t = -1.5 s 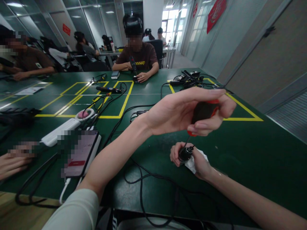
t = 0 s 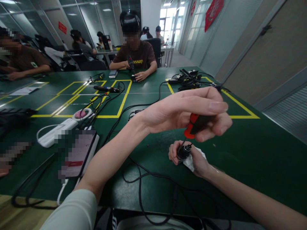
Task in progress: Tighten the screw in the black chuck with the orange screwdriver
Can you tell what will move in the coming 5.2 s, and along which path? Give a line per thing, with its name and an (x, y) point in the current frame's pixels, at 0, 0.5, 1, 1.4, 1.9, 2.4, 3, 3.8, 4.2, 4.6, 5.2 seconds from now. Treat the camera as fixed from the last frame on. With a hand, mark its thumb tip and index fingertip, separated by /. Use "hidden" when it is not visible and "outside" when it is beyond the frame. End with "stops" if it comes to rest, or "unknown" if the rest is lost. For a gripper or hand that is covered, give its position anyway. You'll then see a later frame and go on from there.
orange and black screwdriver: (198, 123) (196, 114) (195, 119) (200, 115) (195, 118) (202, 119) (199, 115) (200, 116) (201, 116) (203, 117) (200, 116)
left hand: (220, 108)/(212, 114) (219, 83)/(225, 119) (205, 102)/(211, 111) (211, 89)/(217, 119) (216, 99)/(203, 106) (209, 100)/(221, 116) (216, 87)/(213, 119) (207, 91)/(214, 119) (216, 91)/(217, 118) (217, 93)/(218, 118) (223, 88)/(219, 121)

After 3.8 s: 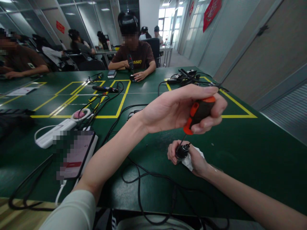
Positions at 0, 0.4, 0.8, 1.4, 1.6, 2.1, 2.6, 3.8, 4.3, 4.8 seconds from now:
orange and black screwdriver: (198, 116) (199, 116) (200, 117) (198, 116) (198, 119) (194, 123) (190, 123) (188, 122) (188, 125) (197, 114)
left hand: (205, 90)/(211, 118) (213, 91)/(214, 118) (214, 92)/(216, 117) (220, 88)/(216, 121) (218, 96)/(212, 115) (215, 104)/(202, 109) (219, 105)/(205, 110) (240, 107)/(201, 109) (242, 117)/(198, 110) (223, 79)/(217, 116)

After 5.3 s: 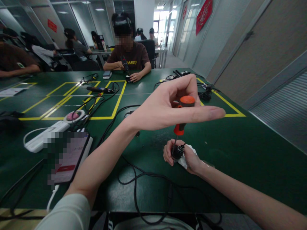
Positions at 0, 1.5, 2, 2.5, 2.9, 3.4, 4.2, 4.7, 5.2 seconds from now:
orange and black screwdriver: (182, 119) (192, 113) (188, 112) (195, 115) (199, 115) (198, 119) (196, 120) (194, 124) (196, 121)
left hand: (220, 113)/(187, 109) (221, 113)/(207, 117) (222, 111)/(212, 110) (225, 118)/(221, 114) (212, 115)/(226, 115) (215, 120)/(219, 121) (217, 116)/(231, 119) (222, 122)/(228, 125) (227, 125)/(227, 118)

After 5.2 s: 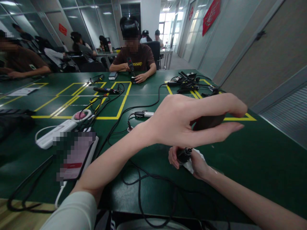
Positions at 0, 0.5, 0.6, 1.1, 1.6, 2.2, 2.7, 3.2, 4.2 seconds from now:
left hand: (240, 129)/(239, 121) (232, 126)/(251, 119) (234, 127)/(235, 126) (225, 127)/(230, 130) (245, 130)/(223, 129) (234, 125)/(224, 129) (224, 116)/(236, 117) (249, 130)/(222, 122) (218, 120)/(233, 121)

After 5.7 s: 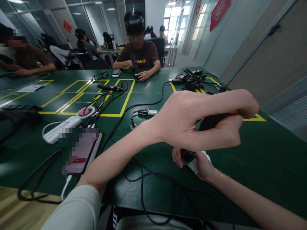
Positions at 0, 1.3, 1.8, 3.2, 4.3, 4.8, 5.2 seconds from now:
left hand: (226, 118)/(243, 123) (242, 116)/(254, 111) (244, 119)/(257, 116) (237, 112)/(261, 118) (254, 115)/(242, 126) (233, 112)/(241, 125) (253, 118)/(231, 129)

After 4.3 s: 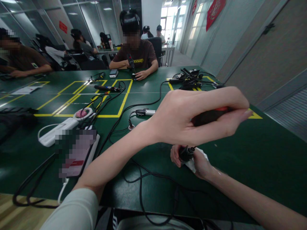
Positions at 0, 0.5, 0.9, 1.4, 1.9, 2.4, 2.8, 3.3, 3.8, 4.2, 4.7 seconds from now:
orange and black screwdriver: (208, 118) (204, 118) (207, 120) (206, 121) (203, 119) (205, 116) (198, 116) (197, 114) (203, 116) (226, 115) (180, 111)
left hand: (248, 115)/(237, 125) (228, 111)/(236, 124) (246, 117)/(226, 128) (236, 117)/(224, 126) (236, 112)/(242, 123) (243, 112)/(236, 118) (222, 108)/(219, 121) (229, 108)/(200, 122) (240, 112)/(214, 123) unknown

